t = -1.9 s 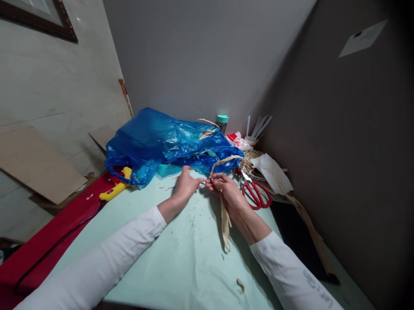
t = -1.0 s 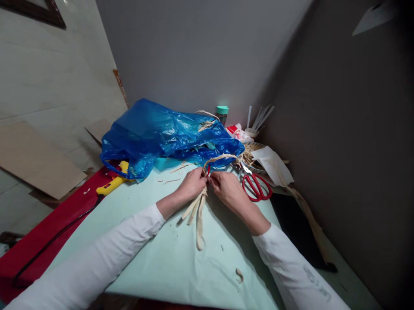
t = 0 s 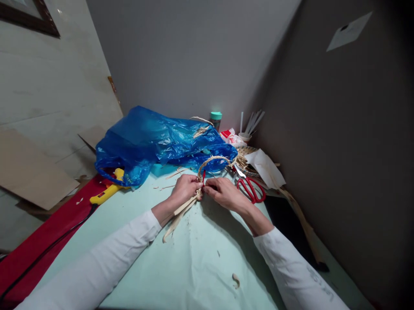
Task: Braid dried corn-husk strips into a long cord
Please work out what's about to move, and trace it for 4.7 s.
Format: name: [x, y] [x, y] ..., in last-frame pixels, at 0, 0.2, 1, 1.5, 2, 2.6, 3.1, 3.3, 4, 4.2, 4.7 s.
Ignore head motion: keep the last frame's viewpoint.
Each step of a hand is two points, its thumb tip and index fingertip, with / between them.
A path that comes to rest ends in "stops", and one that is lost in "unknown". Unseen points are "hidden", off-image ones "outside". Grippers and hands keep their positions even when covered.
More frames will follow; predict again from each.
braided corn-husk cord: [210, 159] [211, 157] [224, 160] [222, 152] [222, 156] [215, 159] stops
red string: [204, 177] [204, 176] [212, 198] [217, 197] stops
left hand: [205, 185]/[203, 188] [204, 186]/[203, 189] [205, 186]/[206, 193] [210, 185]/[207, 190] [211, 189]/[209, 193] [199, 144]/[203, 144] [186, 144]/[190, 141] [185, 142]/[188, 142] [186, 144]/[190, 147] [188, 146]/[194, 148] [195, 155]/[200, 156]
right hand: [206, 188]/[208, 196] [205, 193]/[205, 200] [240, 132]/[240, 132] [236, 117]/[235, 117] unknown

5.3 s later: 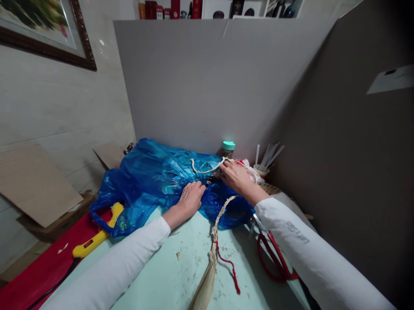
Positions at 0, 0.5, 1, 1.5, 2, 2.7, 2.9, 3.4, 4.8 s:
left hand: [197, 196]/[204, 196] [199, 196]/[205, 193] [199, 195]/[206, 193] [199, 197]/[206, 194] [199, 197]/[206, 195] [213, 188]/[218, 177] [211, 191]/[217, 175] [208, 192]/[209, 180] [217, 169]/[217, 173]

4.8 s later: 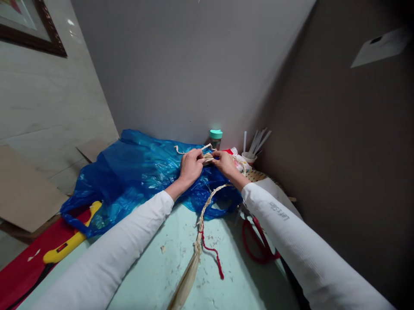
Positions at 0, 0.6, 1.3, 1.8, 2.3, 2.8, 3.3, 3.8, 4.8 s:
wide dried corn husk: [208, 158] [206, 157] [230, 175] [248, 188] [230, 196] [245, 199] [253, 194] [263, 187] [231, 216]
left hand: [203, 159]/[202, 163] [201, 164]/[204, 157] [194, 166]/[198, 162] [199, 160]/[201, 157] [202, 169]/[210, 163] [202, 170]/[206, 171] [196, 172]/[199, 165] [195, 181]/[202, 172] [217, 222]/[202, 228]

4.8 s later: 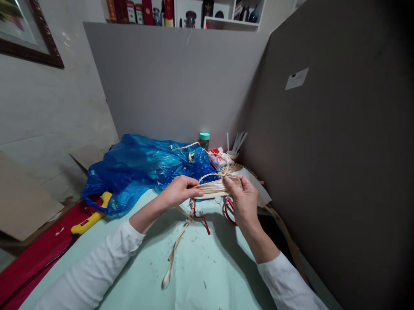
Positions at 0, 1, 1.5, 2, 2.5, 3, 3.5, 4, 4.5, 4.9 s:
wide dried corn husk: [213, 188] [211, 202] [208, 206] [181, 249] [180, 275] [193, 215] [192, 243] [205, 233] [203, 218] [202, 210]
left hand: [203, 193]/[193, 198] [214, 190]/[209, 191] [212, 188]/[209, 189] [218, 196]/[216, 199] [230, 204]/[227, 217] [193, 164]/[198, 169] [205, 171]/[208, 175] [208, 190]/[205, 187] stops
right hand: [226, 178]/[228, 181] [213, 188]/[211, 189] [208, 193]/[206, 194] [220, 183]/[214, 180] [235, 179]/[236, 184] [291, 274]/[278, 300] [197, 200]/[198, 203] [204, 193]/[203, 197] [208, 189]/[208, 192] [207, 190]/[207, 191]

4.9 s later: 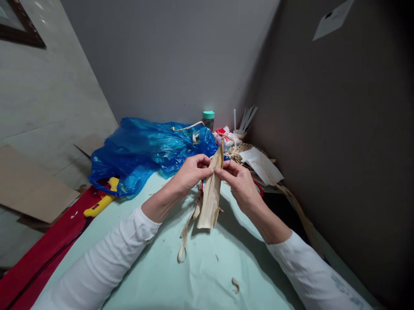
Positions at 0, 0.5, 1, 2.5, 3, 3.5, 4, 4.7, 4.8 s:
wide dried corn husk: [212, 189] [211, 188] [214, 187] [205, 186] [254, 168] [218, 181] [214, 186] [213, 189] [213, 189]
narrow corn-husk strip: hidden hidden hidden hidden [163, 151] [201, 167] stops
left hand: [219, 171]/[216, 167] [218, 171]/[214, 165] [222, 174]/[217, 168] [210, 173]/[212, 167] [169, 135]/[169, 134] [224, 170]/[218, 167] [220, 171]/[214, 174] stops
right hand: [216, 170]/[216, 171] [213, 172]/[215, 173] [216, 171]/[217, 171] [217, 172]/[218, 170] [255, 148]/[256, 149] [223, 164]/[222, 168] [217, 168]/[218, 174] stops

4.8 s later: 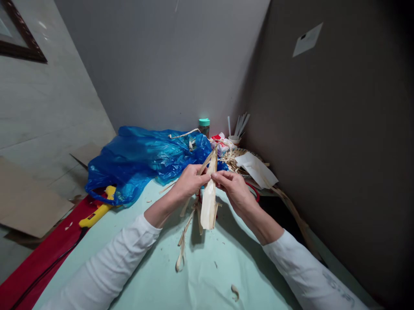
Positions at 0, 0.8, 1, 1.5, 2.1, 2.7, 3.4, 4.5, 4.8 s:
braided corn-husk cord: [223, 159] [223, 159] [223, 159] [223, 159] [223, 159] [206, 164] stops
red string: [199, 196] [199, 196] [199, 196] [199, 196] [199, 196] [199, 196] [202, 196] [204, 191] [204, 190]
wide dried corn husk: [210, 194] [254, 188] [277, 161] [242, 172] [267, 184] stops
narrow corn-husk strip: [197, 175] [171, 180] [166, 165] [191, 173] [185, 236] [249, 243] stops
narrow corn-husk strip: hidden [186, 169] [176, 154] [196, 185] [199, 223] hidden hidden [221, 223] [221, 226]
left hand: [215, 176]/[211, 182] [181, 155]/[177, 157] [181, 152]/[177, 155] [213, 167]/[212, 166] [215, 196]/[215, 204] [199, 196]/[198, 198] [206, 211]/[200, 204] [204, 205]/[205, 204] [205, 201]/[204, 206]
right hand: [213, 175]/[213, 181] [250, 154]/[251, 164] [273, 139]/[270, 146] [230, 168]/[230, 169] [202, 178]/[196, 186] [205, 200]/[205, 202] [211, 199]/[210, 200] [210, 207]/[212, 211] [208, 207]/[213, 210]

